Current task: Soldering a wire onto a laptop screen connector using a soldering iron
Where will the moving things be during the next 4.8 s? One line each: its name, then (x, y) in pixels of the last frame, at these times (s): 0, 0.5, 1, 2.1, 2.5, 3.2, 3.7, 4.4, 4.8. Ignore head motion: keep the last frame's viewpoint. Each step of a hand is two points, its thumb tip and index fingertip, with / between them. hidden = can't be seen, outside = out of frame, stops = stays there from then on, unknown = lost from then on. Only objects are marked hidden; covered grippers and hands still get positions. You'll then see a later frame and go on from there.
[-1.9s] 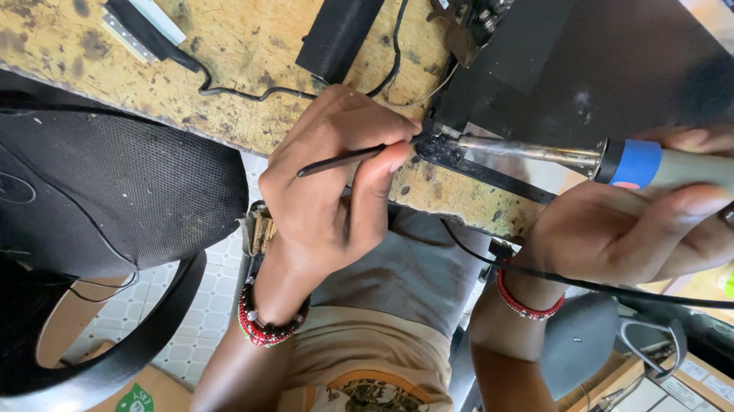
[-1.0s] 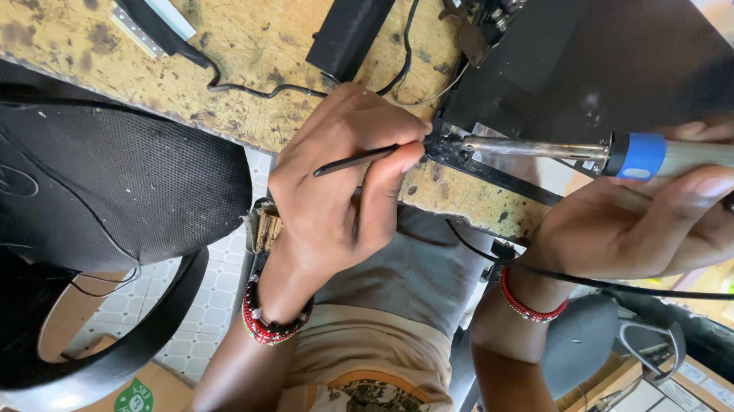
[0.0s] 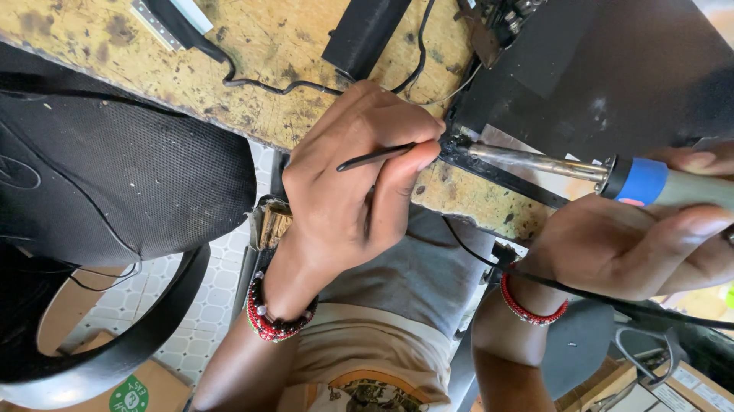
blue and grey soldering iron: (637, 181) (642, 176) (639, 176) (640, 188) (635, 196) (652, 201) (640, 199) (636, 195) (632, 193)
thin black tweezers: (388, 152) (387, 152) (387, 151) (384, 155) (380, 155) (404, 158) (417, 154) (401, 154) (415, 157)
left hand: (423, 148)/(430, 140) (422, 149)/(431, 140) (423, 148)/(429, 140) (422, 149)/(430, 139) (421, 147)/(431, 138) (443, 151)/(456, 143) (451, 150)/(458, 146) (442, 147)/(453, 140) (451, 147)/(455, 140)
right hand: (717, 226)/(719, 185) (712, 225)/(724, 188) (708, 224)/outside (698, 228)/outside (716, 239)/outside (716, 243)/outside (703, 244)/outside (707, 240)/outside (702, 235)/outside

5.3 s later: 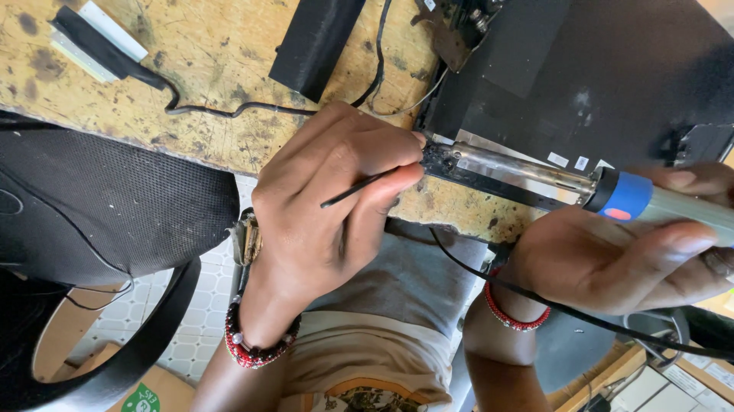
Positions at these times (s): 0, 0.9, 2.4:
right hand: (701, 238)/outside (689, 240)/outside (674, 217)/(712, 210)

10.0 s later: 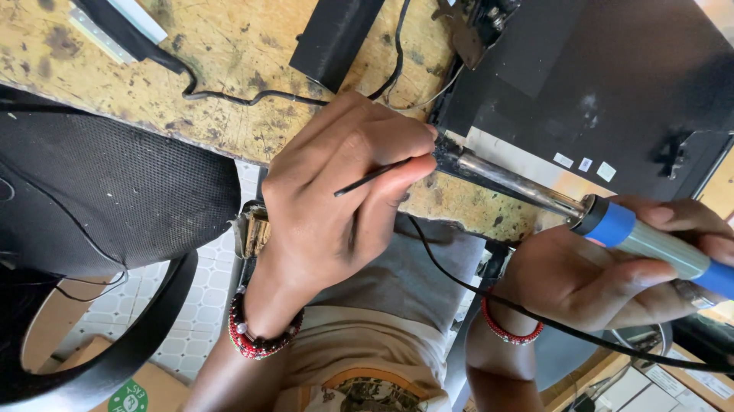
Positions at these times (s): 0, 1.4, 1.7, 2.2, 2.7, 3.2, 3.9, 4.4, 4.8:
blue and grey soldering iron: (606, 222) (596, 226) (595, 228) (594, 229) (592, 228) (591, 229) (589, 228) (596, 226) (596, 227)
right hand: (660, 276)/(714, 250) (647, 284)/(714, 256) (645, 283)/(715, 261) (651, 279)/(707, 252) (645, 276)/(703, 245) (646, 281)/(696, 249) (644, 278)/(695, 253) (650, 277)/(698, 247) (651, 278)/(697, 248)

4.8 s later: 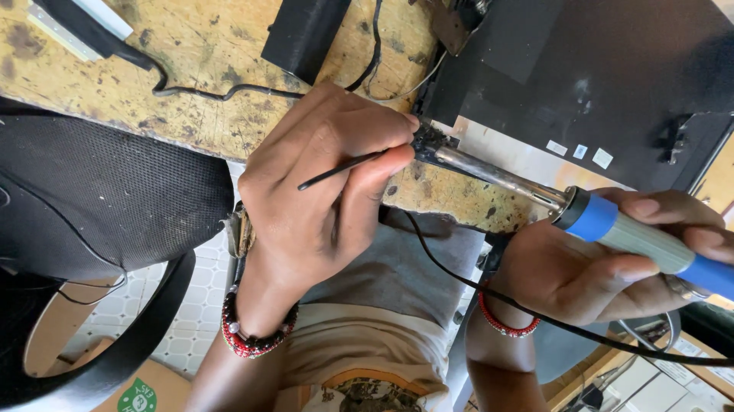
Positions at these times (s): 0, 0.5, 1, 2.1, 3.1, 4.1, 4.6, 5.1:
blue and grey soldering iron: (588, 216) (589, 211) (591, 211) (595, 216) (593, 217) (601, 226) stops
thin black tweezers: (353, 164) (352, 163) (353, 163) (349, 164) (349, 167) (390, 194) (393, 188) (393, 186)
left hand: (396, 151)/(407, 136) (395, 152)/(405, 136) (395, 150)/(406, 139) (393, 152)/(406, 140) (391, 153)/(404, 141) (434, 175)/(438, 174) (438, 174)/(438, 162) (440, 176)/(439, 163)
right hand: (644, 267)/(692, 235) (643, 263)/(694, 232) (644, 266)/(707, 238) (649, 273)/(708, 253) (648, 269)/(703, 237) (647, 269)/(706, 248) (647, 266)/(699, 237) (644, 269)/(702, 242)

